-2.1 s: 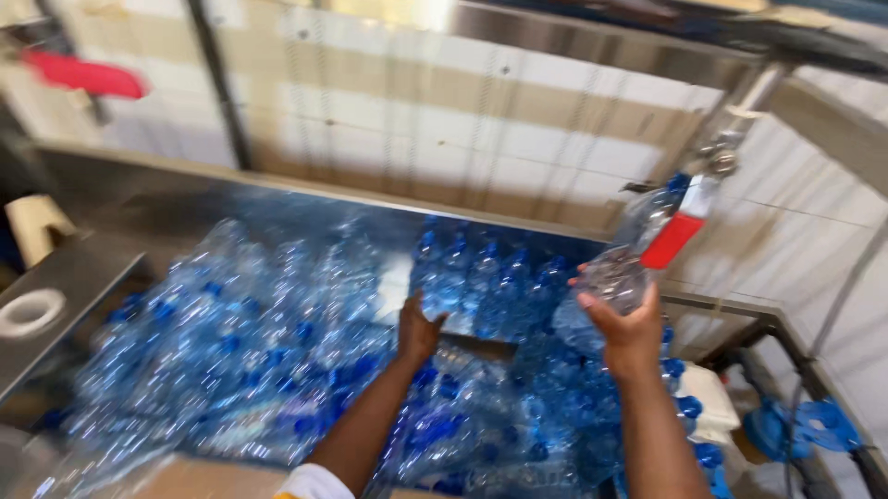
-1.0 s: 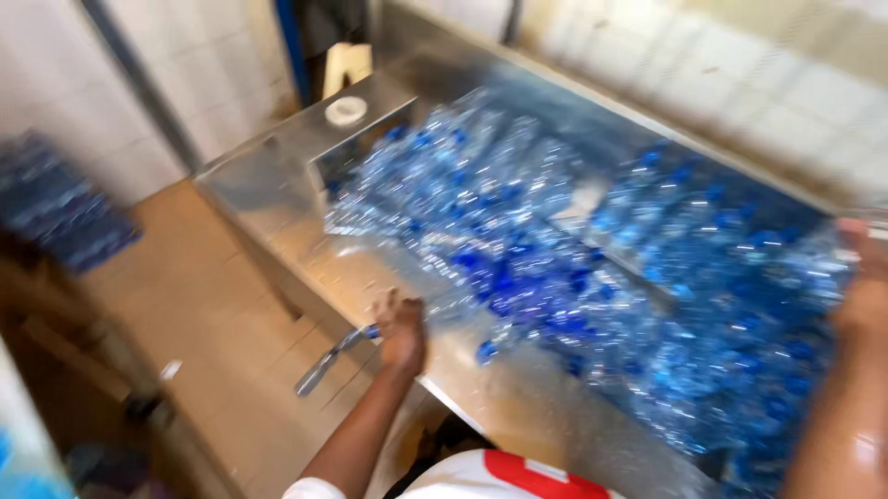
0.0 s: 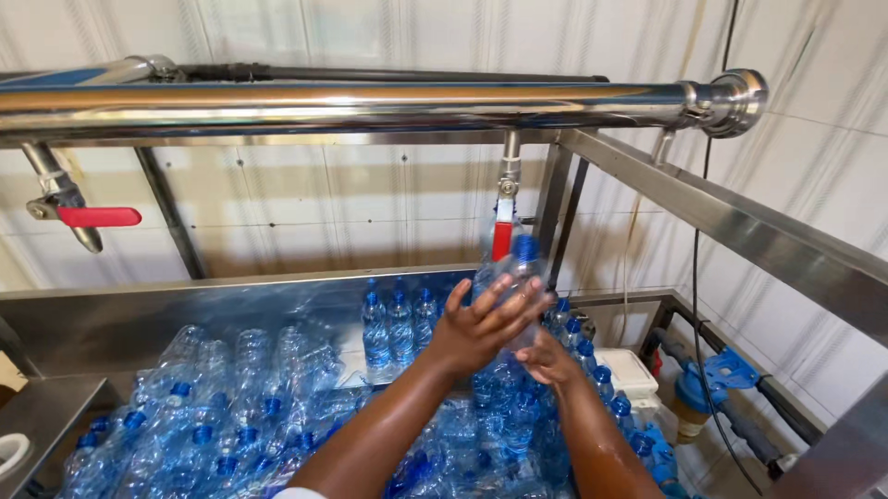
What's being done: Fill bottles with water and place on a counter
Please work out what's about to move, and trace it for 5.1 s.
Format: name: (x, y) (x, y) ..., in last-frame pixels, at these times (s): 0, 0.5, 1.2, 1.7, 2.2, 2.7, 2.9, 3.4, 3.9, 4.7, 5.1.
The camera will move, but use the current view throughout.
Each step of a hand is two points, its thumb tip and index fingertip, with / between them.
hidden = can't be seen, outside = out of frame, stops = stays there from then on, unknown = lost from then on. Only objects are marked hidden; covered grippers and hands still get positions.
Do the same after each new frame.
clear blue-necked plastic bottle: (491, 272) (508, 248) (510, 246) (505, 250) (504, 250) (504, 253) (502, 263) (503, 256) (501, 272) (358, 317) (357, 329)
clear blue-necked plastic bottle: (516, 298) (502, 316) (499, 323) (496, 320) (494, 325) (495, 329) (490, 330) (522, 339) (570, 282) (522, 271) (522, 272)
clear blue-necked plastic bottle: hidden (334, 372) (387, 334) (396, 399) (352, 396) (348, 394) hidden hidden hidden hidden hidden
left hand: (509, 314)/(541, 297) (387, 365)/(378, 357) (377, 341)/(346, 326) (437, 403)/(407, 386) (367, 403)/(336, 378) (421, 426)/(379, 390) (431, 363)/(400, 337) (510, 281)/(511, 249) (519, 277)/(507, 255) (369, 320)/(349, 313) (367, 335)/(349, 330)
right hand: (511, 354)/(498, 308) (513, 366)/(532, 278) (516, 368)/(530, 280) (514, 353)/(526, 277) (514, 356)/(524, 277) (519, 362)/(524, 281) (517, 363)/(524, 283) (543, 386)/(526, 322) (560, 329)/(584, 287) (488, 301)/(524, 274) (488, 302)/(531, 273)

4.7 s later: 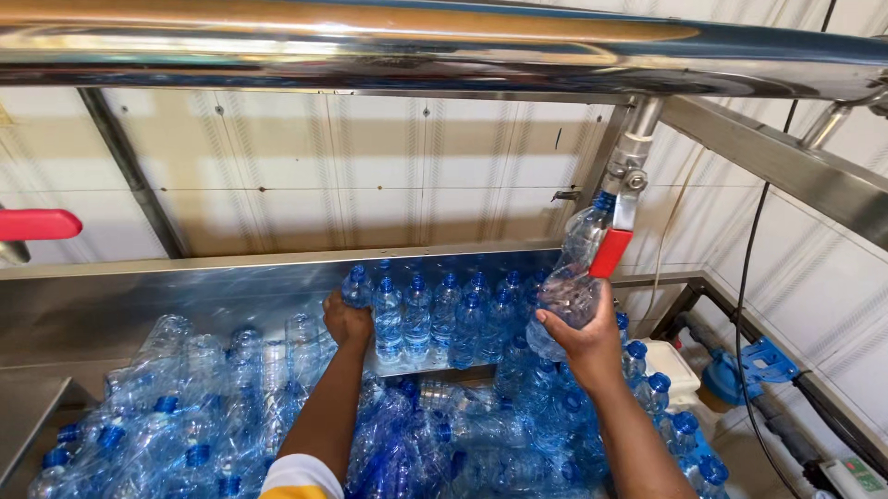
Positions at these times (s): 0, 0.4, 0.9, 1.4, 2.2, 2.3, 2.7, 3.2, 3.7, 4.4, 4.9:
clear blue-necked plastic bottle: (574, 274) (573, 272) (574, 274) (611, 303) (587, 304) (596, 304) (599, 294) (638, 320) (658, 329) (652, 309) (648, 310)
clear blue-necked plastic bottle: (302, 353) (302, 353) (302, 353) (384, 322) (635, 310) (643, 318) (644, 320) (635, 327) (627, 327) (643, 329) (638, 327)
clear blue-necked plastic bottle: hidden hidden hidden hidden (298, 376) (297, 371) (313, 357) (358, 373) (358, 373) (309, 363) (308, 356)
left hand: (368, 304)/(346, 296) (365, 319)/(345, 313) (346, 363)/(342, 360) (323, 350)/(313, 341) (363, 367)/(308, 369) (333, 390)/(270, 402) (320, 379)/(288, 366) (507, 397)/(507, 390) (506, 423)/(530, 417) (337, 381)/(302, 373) (483, 476)/(444, 418)
right hand: (533, 310)/(574, 276) (535, 314)/(582, 276) (534, 315)/(582, 274) (532, 319)/(576, 270) (592, 345)/(578, 295) (588, 349)/(580, 288) (575, 359)/(579, 289) (590, 363)/(580, 307) (579, 359)/(574, 316) (595, 360)/(590, 300) (608, 370)/(593, 279)

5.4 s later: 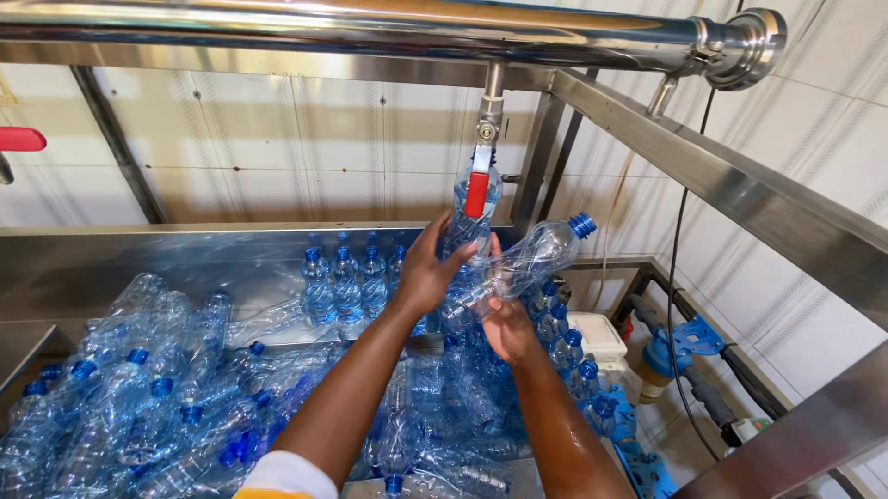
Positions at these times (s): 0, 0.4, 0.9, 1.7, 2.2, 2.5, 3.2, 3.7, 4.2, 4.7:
clear blue-necked plastic bottle: (470, 222) (480, 230) (487, 230) (384, 270) (384, 271) (389, 284) (388, 295) (388, 295) hidden hidden
clear blue-necked plastic bottle: (520, 268) (518, 246) (518, 237) (473, 234) (480, 231) (482, 229) (490, 234) (500, 235) (496, 230) (488, 205)
clear blue-necked plastic bottle: (266, 320) (266, 320) (266, 320) (266, 320) (266, 320) (266, 320) (286, 294) (295, 298) (302, 253) (482, 258)
left hand: (477, 244)/(451, 213) (498, 234)/(475, 207) (498, 231)/(477, 208) (395, 286)/(368, 277) (391, 284)/(377, 291) (397, 299)/(380, 305) (275, 315)/(275, 297) (288, 312)/(280, 303) (325, 273)/(353, 245) (486, 302)/(519, 300)
right hand: (490, 297)/(497, 234) (490, 293)/(512, 260) (504, 278)/(541, 234) (448, 262)/(473, 225) (455, 266)/(484, 226) (456, 264)/(484, 229) (461, 258)/(490, 235) (475, 263)/(498, 237) (468, 257)/(500, 232) (530, 303)/(519, 279)

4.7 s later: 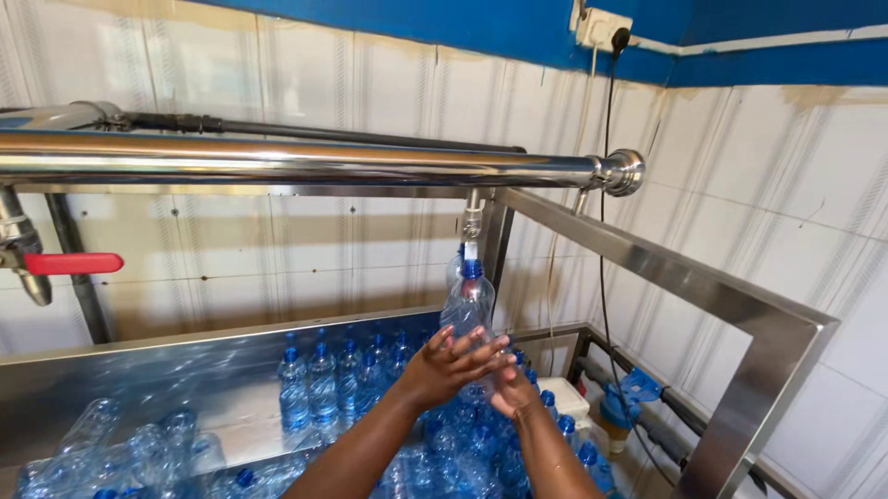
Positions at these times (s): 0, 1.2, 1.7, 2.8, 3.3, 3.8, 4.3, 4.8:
clear blue-necked plastic bottle: (458, 284) (480, 300) (488, 297) (490, 298) (490, 302) (467, 307) (270, 374) (273, 385)
clear blue-necked plastic bottle: (469, 326) (542, 233) (511, 291) (510, 298) (510, 301) (504, 307) (466, 295) (466, 291)
left hand: (475, 365)/(503, 358) (487, 300)/(468, 287) (489, 298)/(470, 287) (483, 301)/(464, 287) (485, 303)/(464, 289) (474, 315)/(458, 303) (288, 381)/(251, 378) (294, 396)/(268, 390)
right hand: (507, 364)/(492, 345) (516, 272)/(518, 249) (489, 326)/(496, 302) (479, 340)/(499, 307) (479, 341)/(501, 307) (492, 352)/(516, 312) (434, 331)/(471, 305) (439, 332)/(480, 304)

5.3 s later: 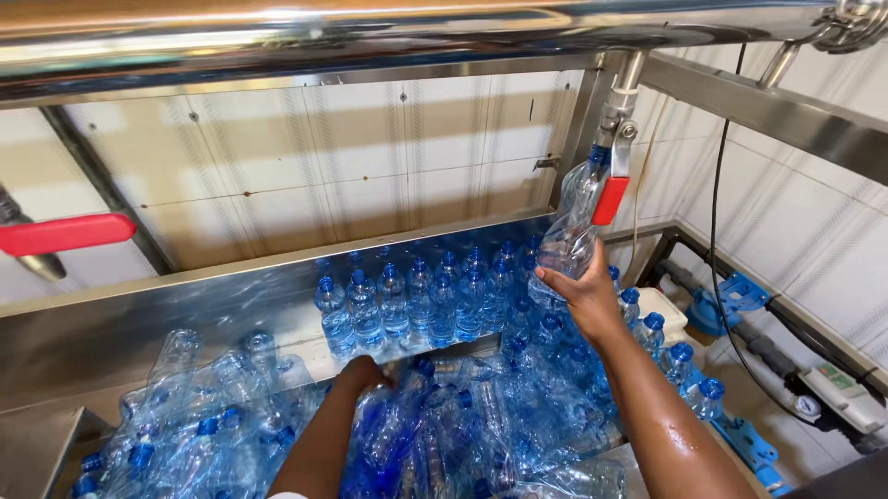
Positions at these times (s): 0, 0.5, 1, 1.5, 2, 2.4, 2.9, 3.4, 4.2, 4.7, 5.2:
clear blue-necked plastic bottle: (572, 229) (562, 230) (565, 203) (567, 214) (566, 207) (566, 205) (568, 204) (569, 205) (562, 234) (574, 231) (572, 242)
clear blue-necked plastic bottle: (377, 402) (504, 315) (557, 282) (551, 300) (549, 288) (551, 289) (561, 282) (563, 281) (581, 289) (604, 287) (598, 245)
clear blue-necked plastic bottle: (294, 377) (294, 377) (294, 377) (368, 371) (524, 378) hidden hidden hidden hidden hidden hidden
left hand: (401, 388)/(375, 382) (531, 345)/(551, 329) (450, 293)/(468, 279) (356, 369)/(361, 358) (527, 340)/(476, 316) (523, 362)/(500, 337) (323, 384)/(317, 372) (326, 377)/(338, 361) (434, 360)/(441, 346) (604, 242)/(572, 221) (594, 240)/(563, 221)
right hand: (523, 267)/(568, 233) (562, 297)/(575, 255) (559, 353)/(573, 263) (560, 359)/(579, 273) (555, 353)/(576, 268) (561, 354)/(581, 272) (567, 345)/(583, 273) (567, 347)/(587, 267) (575, 357)/(568, 290) (608, 343)/(581, 290) (583, 290)/(604, 243)

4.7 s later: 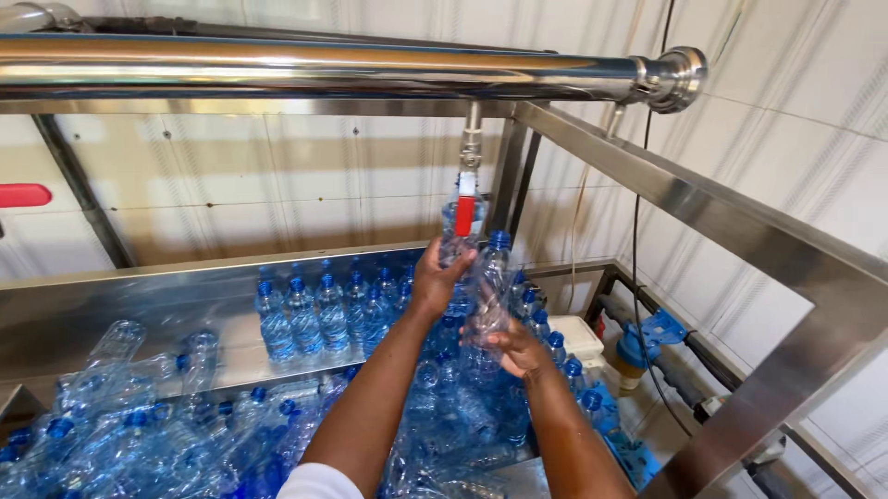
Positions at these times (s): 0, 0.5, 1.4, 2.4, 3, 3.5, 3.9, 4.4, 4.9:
clear blue-necked plastic bottle: (462, 243) (457, 251) (317, 296) (252, 326) stops
clear blue-necked plastic bottle: (490, 294) (491, 259) (469, 241) (488, 242) (476, 246) (467, 252) (472, 242) (464, 254) (470, 255)
clear blue-necked plastic bottle: (200, 365) (200, 365) (200, 365) (208, 351) (205, 308) (430, 303) (527, 275) (521, 258) (521, 259)
left hand: (484, 253)/(467, 236) (472, 249)/(457, 235) (331, 298)/(305, 287) (215, 361)/(202, 361) (252, 316)/(225, 315) (442, 334)/(469, 330) (493, 272)/(450, 229) (493, 246)/(468, 237) (495, 246)/(471, 241)
right hand: (486, 342)/(475, 297) (472, 296)/(500, 259) (434, 267)/(482, 230) (453, 273)/(489, 249) (438, 272)/(486, 245) (482, 322)/(484, 259) (492, 321)/(475, 269) (492, 292)/(498, 266) (490, 300)/(516, 254)

